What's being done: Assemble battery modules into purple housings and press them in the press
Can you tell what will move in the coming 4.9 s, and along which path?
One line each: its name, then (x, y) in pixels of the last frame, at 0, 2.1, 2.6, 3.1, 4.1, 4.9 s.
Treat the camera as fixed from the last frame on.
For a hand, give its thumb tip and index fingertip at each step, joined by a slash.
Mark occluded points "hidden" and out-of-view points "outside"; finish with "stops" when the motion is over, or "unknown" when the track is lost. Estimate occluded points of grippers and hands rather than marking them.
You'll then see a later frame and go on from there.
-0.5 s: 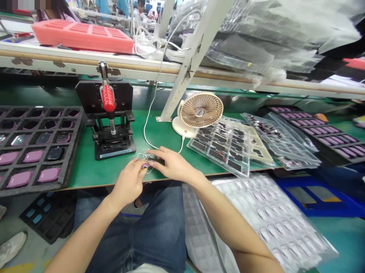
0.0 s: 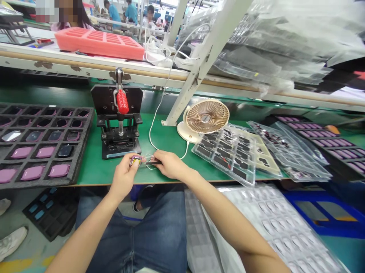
black tweezers: (154, 162) hidden hidden hidden (132, 201) (235, 225)
purple housing with yellow battery: (136, 161) (124, 195) (116, 191) (106, 187) (112, 193) (133, 211)
left hand: (139, 160)/(140, 157) (118, 197)/(126, 185) unknown

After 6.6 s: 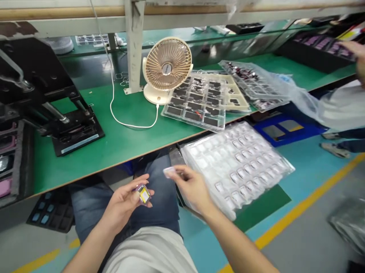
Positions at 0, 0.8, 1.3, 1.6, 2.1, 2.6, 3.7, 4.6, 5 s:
black tweezers: (182, 175) (151, 179) (146, 210) (145, 211) (139, 216) (130, 204) (34, 107) (98, 138) (112, 146)
purple housing with yellow battery: (144, 195) (121, 198) (114, 197) (115, 197) (114, 194) (111, 190) (79, 145) (53, 145) (76, 127)
purple back cover: (169, 172) (129, 184) (116, 194) (117, 194) (114, 194) (111, 189) (79, 145) (53, 145) (76, 127)
closed purple housing: hidden hidden hidden hidden hidden hidden hidden (74, 128) (100, 136)
red-handled press lever: outside outside outside outside outside outside (11, 75) outside outside
left hand: (142, 192)/(147, 183) (115, 202)/(121, 185) (114, 208)/(110, 185) (115, 207)/(111, 184) (115, 205)/(111, 183) (107, 191)/(106, 182) (78, 147)/(82, 141) (49, 150)/(50, 143) (71, 137)/(82, 125)
right hand: (170, 172)/(172, 171) (132, 191)/(133, 184) (125, 204)/(119, 200) (124, 203)/(118, 201) (127, 200)/(116, 200) (115, 197)/(115, 185) outside (75, 131)/(66, 125) (101, 142)/(94, 134)

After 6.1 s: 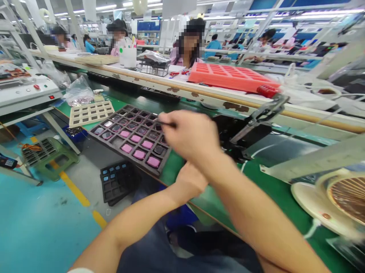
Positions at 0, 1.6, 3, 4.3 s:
black tweezers: (167, 124) (312, 238) (246, 260) outside
left hand: (208, 177)/(210, 165) (124, 126)/(120, 121) (211, 220)/(202, 209) (204, 207)/(206, 205)
right hand: (164, 117)/(166, 121) (297, 216)/(272, 220) (215, 238)/(223, 237) (244, 238)/(256, 239)

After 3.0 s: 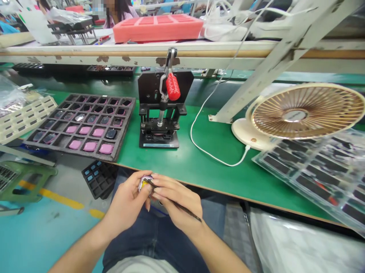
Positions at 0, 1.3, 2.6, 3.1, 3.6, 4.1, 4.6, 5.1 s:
black tweezers: (177, 205) (206, 204) (262, 139) outside outside (194, 225) (183, 218) (179, 211)
purple housing with yellow battery: (145, 184) (149, 178) (156, 197) (161, 195) (168, 193) (175, 190) (168, 188) (169, 192)
left hand: (153, 182)/(152, 175) (149, 173)/(153, 170) (162, 200)/(162, 190) unknown
right hand: (158, 196)/(155, 195) (180, 186)/(183, 184) (253, 130)/(237, 135) outside outside (180, 209)/(181, 206) (175, 204)/(175, 200) (174, 201)/(175, 197)

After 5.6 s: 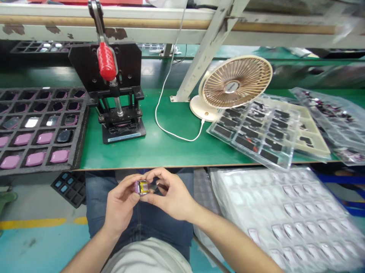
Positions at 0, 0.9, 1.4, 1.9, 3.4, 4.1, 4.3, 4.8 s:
black tweezers: (157, 187) (319, 219) (346, 237) (183, 196) (157, 222) (158, 180) (157, 148) (114, 106)
purple housing with yellow battery: (142, 187) (171, 205) (187, 215) (158, 208) (140, 195) (141, 187) (127, 161) (129, 141)
purple back cover: hidden hidden (311, 220) (164, 197) (140, 194) (140, 186) (127, 161) (129, 141)
right hand: (142, 198)/(149, 181) (309, 219)/(318, 221) (291, 208)/(288, 217) (171, 197)/(169, 200) (147, 205)/(146, 195) (142, 184)/(150, 196) (140, 143)/(141, 151) (95, 80)/(83, 69)

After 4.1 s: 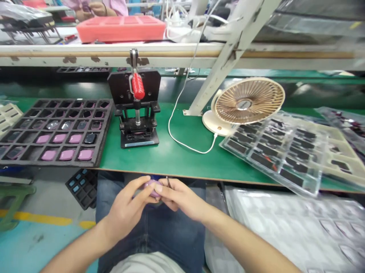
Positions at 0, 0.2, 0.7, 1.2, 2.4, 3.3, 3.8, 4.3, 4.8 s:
black tweezers: (169, 184) (170, 153) (139, 116) (149, 143) hidden outside outside (142, 47) (166, 118)
purple housing with yellow battery: hidden hidden hidden (136, 131) hidden (34, 152) stops
purple back cover: hidden hidden hidden (136, 131) hidden (34, 152) stops
purple housing with yellow battery: (152, 188) (142, 163) (143, 147) (134, 143) hidden hidden hidden (136, 132) hidden
purple back cover: (152, 187) (142, 163) (143, 147) (134, 143) hidden hidden hidden (136, 132) hidden
red-handled press lever: (137, 86) (137, 86) (134, 81) outside outside outside outside (153, 51) (139, 86)
left hand: (144, 195)/(153, 184) (138, 164)/(145, 157) (140, 147)/(145, 144) (132, 144)/(136, 140) unknown
right hand: (154, 185)/(160, 198) (156, 147)/(156, 154) (130, 98)/(120, 89) (146, 127)/(140, 125) unknown

